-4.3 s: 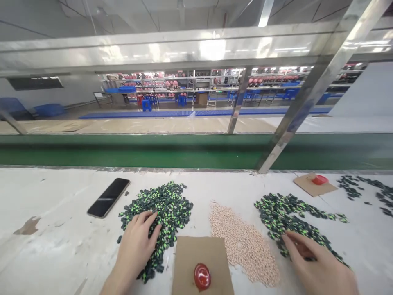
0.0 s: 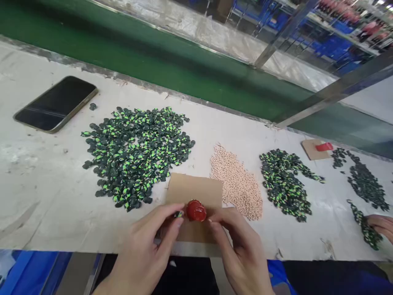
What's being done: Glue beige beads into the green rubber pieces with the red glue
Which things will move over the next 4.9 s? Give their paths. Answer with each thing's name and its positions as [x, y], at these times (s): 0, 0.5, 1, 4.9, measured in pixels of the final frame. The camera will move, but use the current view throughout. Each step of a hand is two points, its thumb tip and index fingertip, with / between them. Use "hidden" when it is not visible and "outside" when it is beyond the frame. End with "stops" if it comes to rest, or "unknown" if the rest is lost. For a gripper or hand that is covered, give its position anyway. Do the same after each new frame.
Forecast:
black and green rubber piece: [179, 214] [177, 214] [203, 233] hidden
small beige bead: [210, 220] [205, 218] [230, 235] hidden
left hand: [178, 218]/[187, 210] [175, 216]/[185, 214] [202, 235]/[205, 230] [215, 229]/[231, 236]
right hand: [214, 222]/[208, 226] [210, 219]/[204, 224] [230, 234]/[230, 240] unknown

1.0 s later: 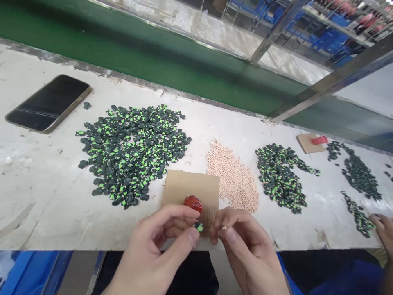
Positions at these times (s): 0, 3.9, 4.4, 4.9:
small beige bead: hidden hidden [218, 222] [211, 214]
left hand: [198, 229]/[201, 224] [211, 222]/[226, 228] [201, 216]/[212, 226] [188, 212]/[197, 214]

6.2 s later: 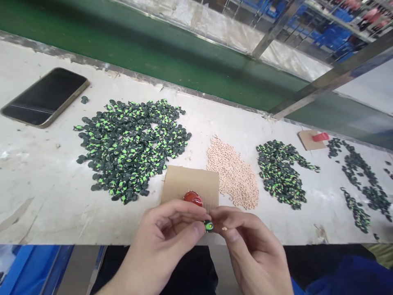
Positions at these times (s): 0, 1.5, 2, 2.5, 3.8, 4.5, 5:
black and green rubber piece: hidden hidden hidden [115, 153] [215, 209] [185, 206] [170, 204]
small beige bead: hidden hidden hidden hidden hidden [219, 225] [203, 209]
left hand: [204, 227]/[213, 220] [131, 164]/[129, 151] [130, 162]/[134, 159] [117, 138]/[118, 145] [237, 212]/[228, 226] [213, 220]/[209, 222] [168, 207]/[175, 206]

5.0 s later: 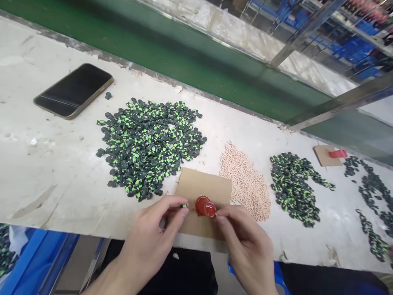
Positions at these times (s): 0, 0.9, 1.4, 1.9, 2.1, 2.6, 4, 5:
black and green rubber piece: [184, 206] [230, 238] [230, 242] [229, 240] [231, 240] hidden hidden hidden
small beige bead: [216, 215] [239, 238] [234, 240] [233, 240] [234, 236] hidden hidden hidden
left hand: [182, 208]/[188, 208] [236, 242]/[239, 238] [232, 244]/[240, 242] [235, 238]/[227, 239] [242, 242]/[223, 242] [218, 206]/[215, 205] [239, 218]/[258, 229] [222, 229]/[238, 247]
right hand: [220, 214]/[213, 219] [238, 239]/[241, 242] [231, 237]/[233, 244] [228, 241]/[231, 240] [222, 242]/[238, 234] unknown

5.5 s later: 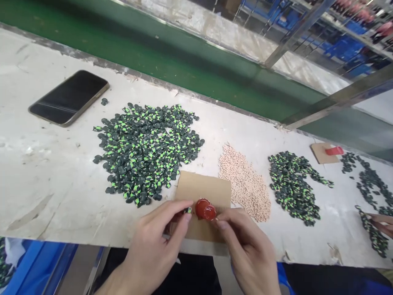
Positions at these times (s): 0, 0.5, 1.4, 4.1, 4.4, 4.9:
black and green rubber piece: [188, 211] [190, 212] [233, 247] [271, 240] hidden hidden
small beige bead: [216, 220] [217, 219] [240, 246] hidden hidden hidden
left hand: [184, 214]/[196, 208] [184, 214]/[198, 213] [238, 257]/[238, 244] [247, 240]/[229, 219] [190, 144]/[191, 130] [197, 141]/[195, 150]
right hand: [220, 221]/[214, 226] [221, 219]/[216, 224] [240, 244]/[242, 250] [263, 236]/[276, 238] [306, 182]/[291, 183] [257, 197]/[251, 187]

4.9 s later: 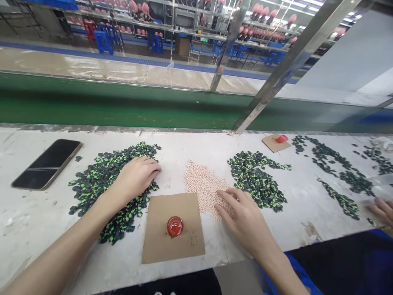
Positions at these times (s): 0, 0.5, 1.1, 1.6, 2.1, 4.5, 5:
small beige bead: hidden hidden [205, 230] [187, 244] [188, 250] hidden hidden
left hand: [159, 170]/[162, 177] [144, 165]/[149, 165] [178, 223]/[183, 231] [176, 243]/[186, 252] [174, 250]/[178, 251] [160, 215]/[163, 204] [132, 187]/[137, 189]
right hand: [220, 203]/[216, 195] [218, 194]/[211, 196] [204, 229]/[204, 226] [190, 243]/[194, 238] [187, 245]/[188, 253] unknown

